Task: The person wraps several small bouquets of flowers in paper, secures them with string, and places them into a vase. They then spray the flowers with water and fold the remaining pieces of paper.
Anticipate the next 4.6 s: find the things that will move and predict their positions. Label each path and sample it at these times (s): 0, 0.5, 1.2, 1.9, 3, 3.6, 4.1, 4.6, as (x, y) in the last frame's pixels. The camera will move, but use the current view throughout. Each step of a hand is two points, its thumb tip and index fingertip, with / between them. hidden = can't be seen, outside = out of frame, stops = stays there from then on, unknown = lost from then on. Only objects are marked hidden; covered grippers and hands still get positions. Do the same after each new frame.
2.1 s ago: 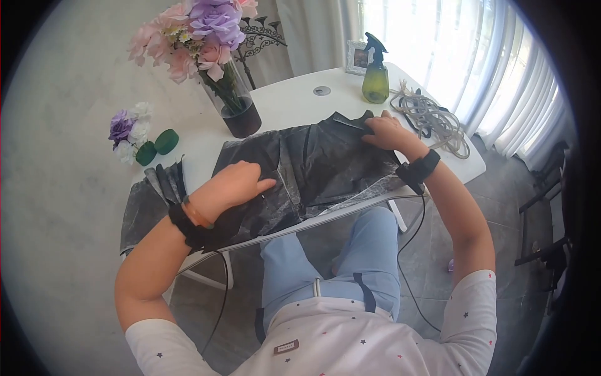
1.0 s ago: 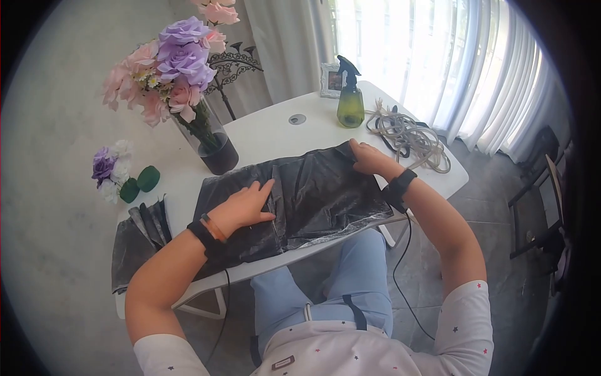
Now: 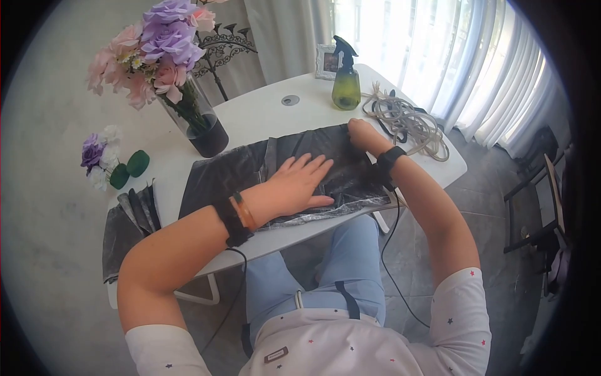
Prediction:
dark grey wrapping paper sheet: (280, 177) (284, 176) (289, 179) (280, 180) (281, 180) (278, 181) (270, 172) (262, 181)
left hand: (325, 199)/(325, 160) (353, 235)/(360, 194) unknown
right hand: (353, 134)/(353, 132) (355, 135)/(356, 132) (354, 125)/(351, 120) (362, 166)/(365, 166) (362, 144)/(355, 130) (359, 146)/(356, 133) (357, 145)/(355, 133) (332, 137)/(332, 127)

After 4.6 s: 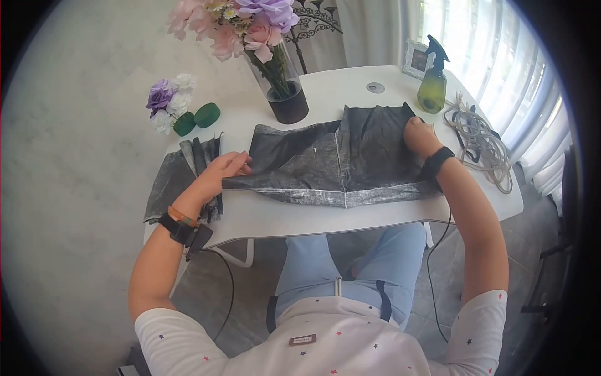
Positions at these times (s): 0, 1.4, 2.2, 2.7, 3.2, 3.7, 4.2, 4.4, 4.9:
dark grey wrapping paper sheet: (336, 160) (336, 165) (338, 162) (318, 154) (331, 162) (360, 123) (361, 110) (358, 117) (363, 117)
left hand: (245, 157)/(248, 161) (265, 171)/(245, 166) (244, 176)/(252, 155) (225, 166)/(230, 159) (253, 204)/(262, 203) (279, 177)/(288, 137) (330, 136)/(318, 123) (322, 136)/(313, 138) (321, 129)/(313, 131)
right hand: (410, 135)/(412, 126) (406, 122)/(409, 119) (407, 122)/(408, 118) (352, 171)/(352, 124) (378, 183)/(366, 163) (400, 156)/(396, 157) (396, 120)/(400, 133) (399, 119)/(401, 129) (407, 122)/(412, 127)

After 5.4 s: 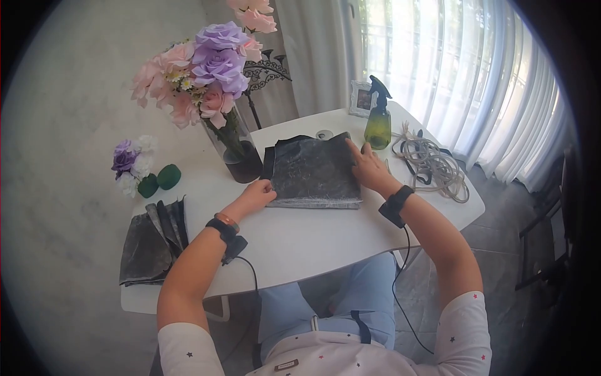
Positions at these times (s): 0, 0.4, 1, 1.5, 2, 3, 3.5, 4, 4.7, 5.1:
dark grey wrapping paper sheet: (313, 172) (308, 178) (313, 191) (306, 195) (304, 188) (309, 190) (310, 191) (314, 178) (316, 170) (316, 170)
left hand: (273, 192)/(267, 193) (269, 198)/(258, 186) (296, 229)/(307, 227) (302, 226)/(294, 194) (335, 234)/(335, 202) (309, 240)/(318, 217) (291, 239)/(296, 213) (290, 219)/(296, 195) (290, 209)/(298, 186) (292, 207)/(297, 184)
right hand: (358, 169)/(352, 142) (346, 179)/(343, 162) (360, 194)/(360, 186) (357, 211)/(340, 191) (354, 213)/(340, 191) (360, 216)/(355, 207) (362, 215)/(356, 205) (354, 206)/(350, 200) (353, 197)/(350, 192) (355, 198)/(350, 192)

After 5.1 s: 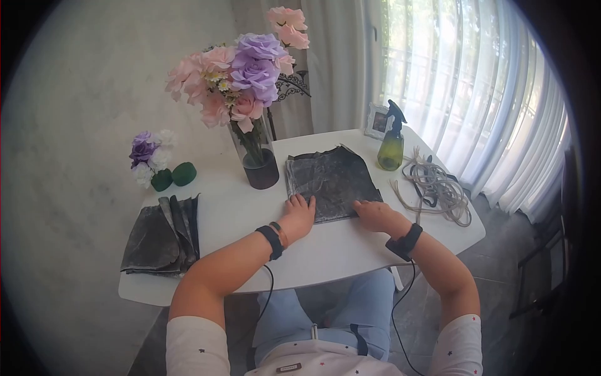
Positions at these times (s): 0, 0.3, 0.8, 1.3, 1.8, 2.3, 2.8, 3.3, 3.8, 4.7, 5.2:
pink rose stem: (289, 34) (289, 34) (289, 34) (289, 34) (288, 35) (296, 23) (310, 19) (425, 28) (379, 61) (358, 52) (365, 45)
bunch of pink, purple and white flowers: (231, 82) (231, 82) (231, 82) (231, 82) (231, 80) (231, 81) (233, 83) (233, 81) (236, 78) (225, 84) (222, 69)
left hand: (303, 216)/(311, 196) (310, 227)/(310, 197) (314, 186)/(302, 186) (242, 129)/(224, 125) (242, 128)/(232, 115) (231, 125)/(224, 116) (230, 126)/(223, 118) (238, 119)/(229, 110) (239, 118)/(221, 112) (239, 115)/(230, 113) (231, 103)/(220, 91)
right hand: (364, 213)/(360, 208) (367, 207)/(367, 207) (340, 125)/(335, 125) (280, 88)/(277, 86) (273, 79)/(265, 79) (277, 54)/(275, 51) outside (396, 64)/(379, 50) (382, 87)/(360, 82) (378, 100)/(365, 104) (380, 101)/(368, 104)

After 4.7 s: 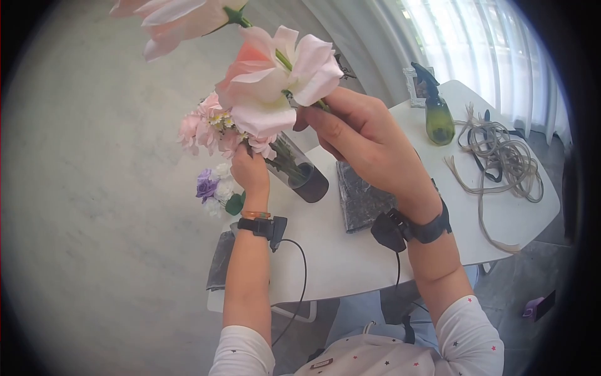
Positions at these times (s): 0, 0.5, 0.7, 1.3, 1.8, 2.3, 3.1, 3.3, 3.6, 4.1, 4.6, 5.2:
pink rose stem: (272, 68) (271, 51) (278, 53) (269, 65) (250, 86) (233, 93) (224, 90) (220, 96) (226, 89) (236, 84) (233, 71) (212, 90)
white daisy sprig: (222, 120) (217, 122) (209, 124) (202, 133) (196, 121) (190, 131) (165, 129) (162, 140) (163, 149) (135, 158) (102, 149) (173, 113)
bunch of pink, purple and white flowers: (230, 127) (215, 120) stops
left hand: (258, 146)/(252, 145) (244, 140)/(231, 133) (238, 143)/(230, 137) (239, 147)/(232, 141) (241, 146)/(233, 136) (247, 145)/(233, 141) (223, 142)/(217, 141) (221, 149)/(216, 146) (220, 154)/(215, 149) (198, 152)/(194, 148) (169, 161)/(173, 153) (255, 146)/(257, 138)
right hand: (314, 117)/(310, 123) (317, 116)/(313, 122) (318, 115)/(312, 120) (310, 119)/(303, 125) (298, 137)/(298, 139) (288, 138)/(289, 142) (278, 132)/(273, 139) (277, 135)/(272, 144) (280, 128)/(278, 141) (284, 123)/(282, 135) (290, 118)/(277, 124) (276, 141)/(268, 137)

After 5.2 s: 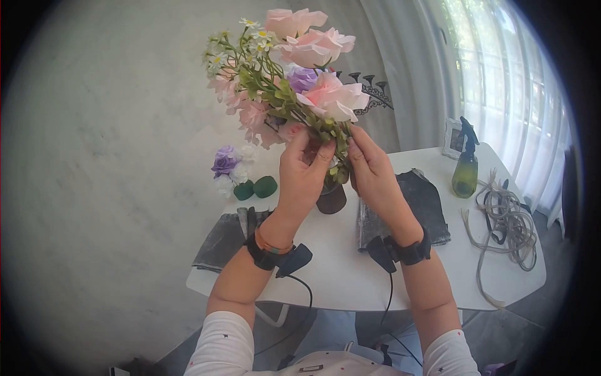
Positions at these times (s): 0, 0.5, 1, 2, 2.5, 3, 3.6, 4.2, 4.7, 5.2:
pink rose stem: (321, 70) (432, 45) (460, 49) (444, 51) (448, 52) (476, 60) (436, 52) (399, 72) (357, 72) (318, 76)
white daisy sprig: (263, 73) (393, 40) (429, 45) (417, 62) (416, 59) (446, 64) (398, 64) (349, 67) (329, 58) (288, 80)
bunch of pink, purple and white flowers: (268, 99) (268, 99) (275, 103) (274, 108) (282, 106) (285, 104) (282, 102) (279, 107) (284, 103) (272, 114)
left hand: (332, 140)/(332, 134) (292, 156)/(286, 152) (293, 143)/(285, 139) (277, 140)/(280, 134) (297, 140)/(307, 132) (293, 154)/(291, 147) (280, 139)/(287, 133) (303, 146)/(287, 133) (285, 143)/(284, 135) (286, 144)/(285, 133)
right hand: (350, 144)/(339, 136) (406, 117)/(403, 115) (419, 115)/(413, 107) (409, 116)/(402, 107) (410, 116)/(405, 106) (430, 108)/(423, 93) (403, 116)/(399, 113) (347, 141)/(343, 153) (312, 143)/(308, 147) (290, 145)/(293, 143)

